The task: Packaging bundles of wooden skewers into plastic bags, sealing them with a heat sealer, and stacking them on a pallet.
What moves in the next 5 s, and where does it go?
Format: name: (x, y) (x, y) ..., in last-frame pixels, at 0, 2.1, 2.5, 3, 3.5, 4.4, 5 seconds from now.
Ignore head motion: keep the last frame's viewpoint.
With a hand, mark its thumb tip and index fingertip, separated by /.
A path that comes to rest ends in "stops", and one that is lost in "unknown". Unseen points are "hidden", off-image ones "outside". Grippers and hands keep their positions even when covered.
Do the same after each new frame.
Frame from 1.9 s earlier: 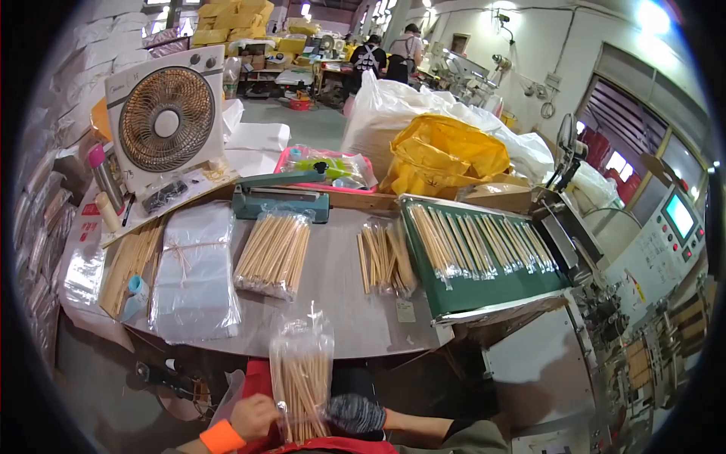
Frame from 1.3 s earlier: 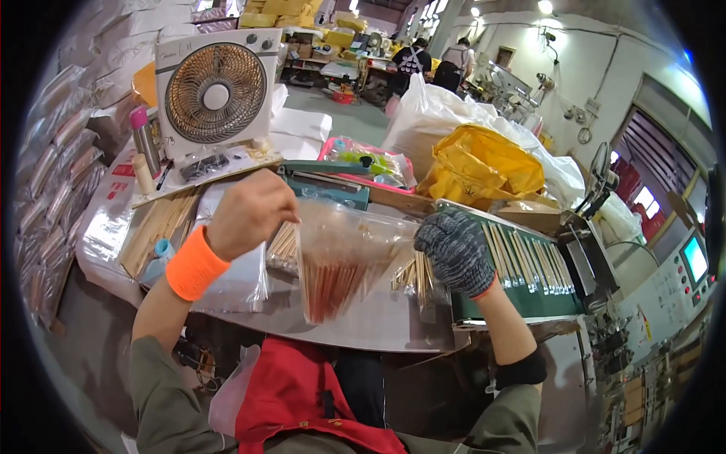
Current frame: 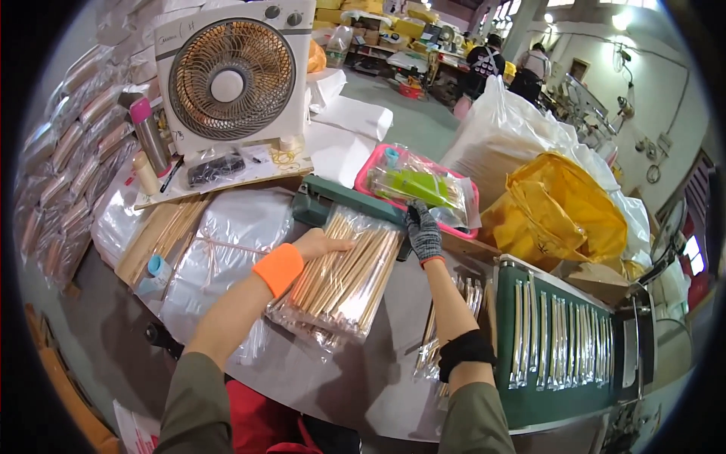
clear bag of wooden skewers: (344, 272) (319, 272) (315, 285) (189, 449) hidden hidden hidden
clear bag of wooden skewers: (304, 326) (304, 326) (297, 331) outside hidden hidden hidden
large translucent plastic sack: hidden (229, 435) (214, 430) (219, 448) outside hidden hidden
bundle of wrapped wooden skewers: (454, 329) (454, 329) (454, 329) (454, 329) (454, 329) (443, 318) (374, 341)
left hand: (349, 245)/(346, 243) outside outside outside outside (433, 314)/(420, 293) (351, 308)/(341, 289)
right hand: (403, 213)/(409, 200) (302, 313)/(308, 301) (334, 292)/(343, 266) (192, 440)/(184, 427) (263, 440)/(250, 431) (447, 367)/(458, 360) (433, 285)/(438, 281)

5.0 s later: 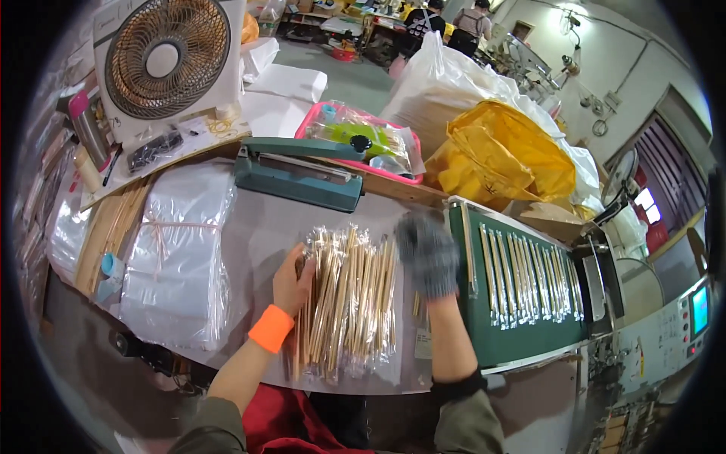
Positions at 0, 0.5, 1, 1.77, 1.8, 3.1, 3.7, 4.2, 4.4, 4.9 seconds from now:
bundle of wrapped wooden skewers: (346, 301) (338, 284) (356, 289) (352, 305) (347, 306) (332, 310) (334, 316) (340, 311) (313, 323) (288, 425)
left hand: (317, 269)/(305, 251) (324, 265)/(314, 246) (316, 266)/(310, 249) (313, 264)/(304, 243) (307, 268)/(296, 247) (283, 330)/(266, 294) (290, 324)/(283, 298) (279, 298)/(253, 269) (293, 292)/(289, 279) (279, 426)/(249, 377)
right hand: (399, 235)/(404, 231) (390, 167)/(392, 166) (541, 158)/(544, 162) (413, 241)/(428, 237) (411, 245)/(424, 247) (548, 276)/(561, 279) (495, 269)/(501, 260) (426, 238)/(436, 238) (344, 274)/(365, 256) (325, 408)/(323, 389)

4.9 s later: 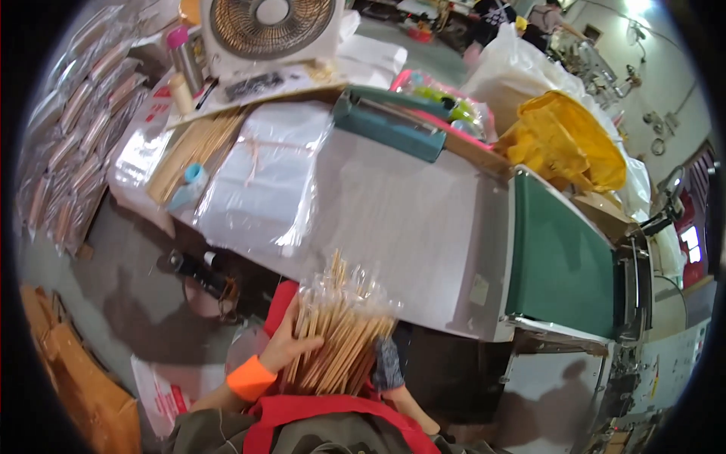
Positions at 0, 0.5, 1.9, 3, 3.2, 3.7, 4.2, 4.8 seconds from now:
bundle of wrapped wooden skewers: (338, 335) (327, 348) (329, 345) (328, 339) (359, 301) (358, 245) (363, 242) (374, 199)
clear plastic bag: hidden hidden (313, 246) (330, 320) (359, 296) (362, 225) (365, 229) (380, 188)
left hand: (325, 341)/(306, 294) (345, 342)/(338, 304) (314, 291)/(313, 291) (293, 368)/(296, 365) (298, 271)/(307, 263) (287, 171)/(284, 166) (354, 201)/(343, 167) (385, 166)/(386, 173)
right hand: (368, 337)/(369, 320) (344, 316)/(354, 255) (319, 292)/(321, 266) (363, 371)/(353, 361) (402, 291)/(403, 283) (453, 209)/(449, 200) (387, 200)/(393, 186) (422, 104)/(429, 96)

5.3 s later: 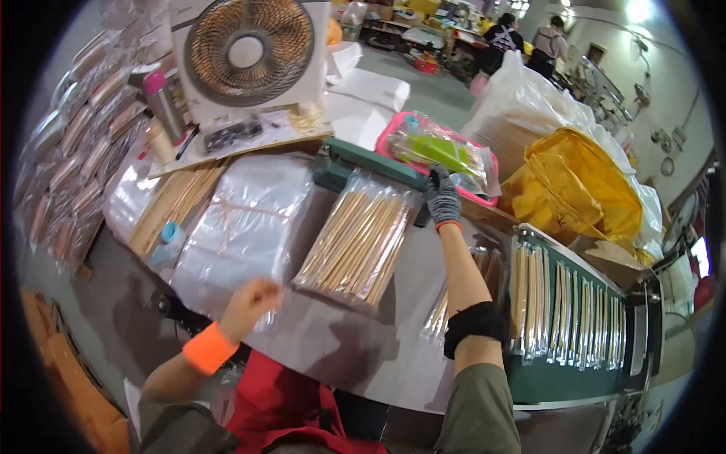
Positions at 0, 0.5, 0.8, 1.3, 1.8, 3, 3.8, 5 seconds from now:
large translucent plastic sack: (223, 397) (215, 411) (217, 415) (201, 398) (224, 427) (199, 391) stops
bundle of wrapped wooden skewers: (357, 244) (348, 258) (253, 359) (185, 411) (220, 426) hidden hidden hidden
clear plastic bag: (358, 238) (350, 253) (254, 351) (184, 400) (220, 427) hidden hidden hidden
bundle of wrapped wooden skewers: (465, 289) (465, 289) (465, 289) (465, 289) (465, 289) (438, 288) (377, 300) (377, 300)
left hand: (277, 303)/(279, 287) (210, 431)/(191, 410) (237, 437)/(234, 424) outside outside (432, 322)/(422, 286) (162, 414)/(164, 408) unknown
right hand: (425, 179)/(431, 167) (375, 238)/(384, 226) (308, 344)/(311, 315) (210, 406)/(201, 381) (245, 399)/(235, 391) (416, 341)/(434, 329) (436, 336)/(452, 319) (419, 334)/(427, 314)

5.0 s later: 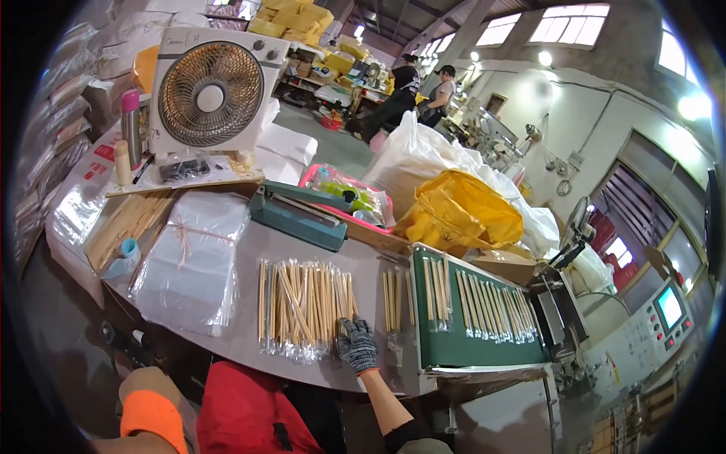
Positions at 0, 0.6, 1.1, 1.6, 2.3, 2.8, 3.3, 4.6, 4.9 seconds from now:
bundle of wrapped wooden skewers: (306, 306) (306, 306) (285, 310) (301, 312) (296, 310) (294, 306) (292, 307) (300, 312) (304, 318)
right hand: (345, 337)/(348, 319) (375, 311)/(391, 301) (322, 329)/(330, 312) (362, 318)/(364, 307) (342, 330)/(339, 322) (330, 318)/(330, 317) (328, 306)/(330, 303) (470, 289)/(480, 284) (506, 313)/(519, 314)

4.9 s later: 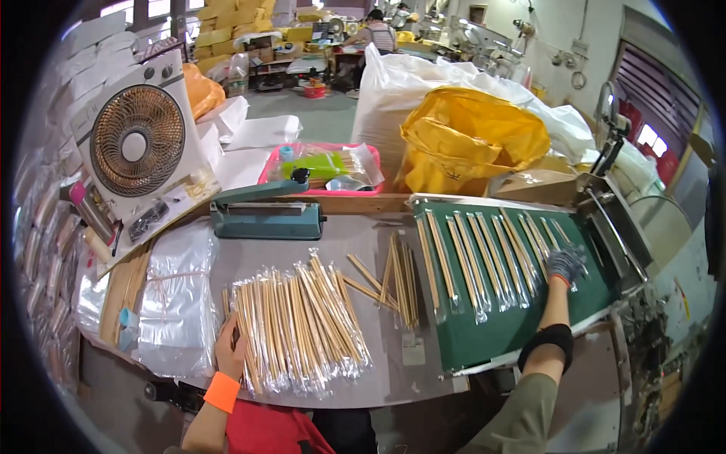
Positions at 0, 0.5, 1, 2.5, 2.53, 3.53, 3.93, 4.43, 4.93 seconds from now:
bundle of wrapped wooden skewers: (297, 327) (294, 330) (287, 326) (322, 317) (306, 322) (282, 446) (280, 453) (283, 447) (286, 449)
clear plastic bag: hidden hidden hidden hidden hidden hidden hidden (194, 323) (215, 363)
left hand: (239, 339)/(228, 317) (247, 337)/(236, 316) (248, 333)/(235, 311) (240, 322)/(233, 307) (239, 319)/(233, 307) (287, 439)/(280, 396) (282, 433)/(265, 399) (204, 333)/(206, 333) (244, 411)/(243, 413)
right hand: (549, 248)/(565, 244) (534, 245)/(537, 247) (380, 270)/(389, 254) (373, 244)/(395, 246) (365, 246)/(387, 248) (276, 415)/(271, 368) (261, 406)/(254, 388) (264, 398)/(259, 386) (250, 392)/(253, 368)

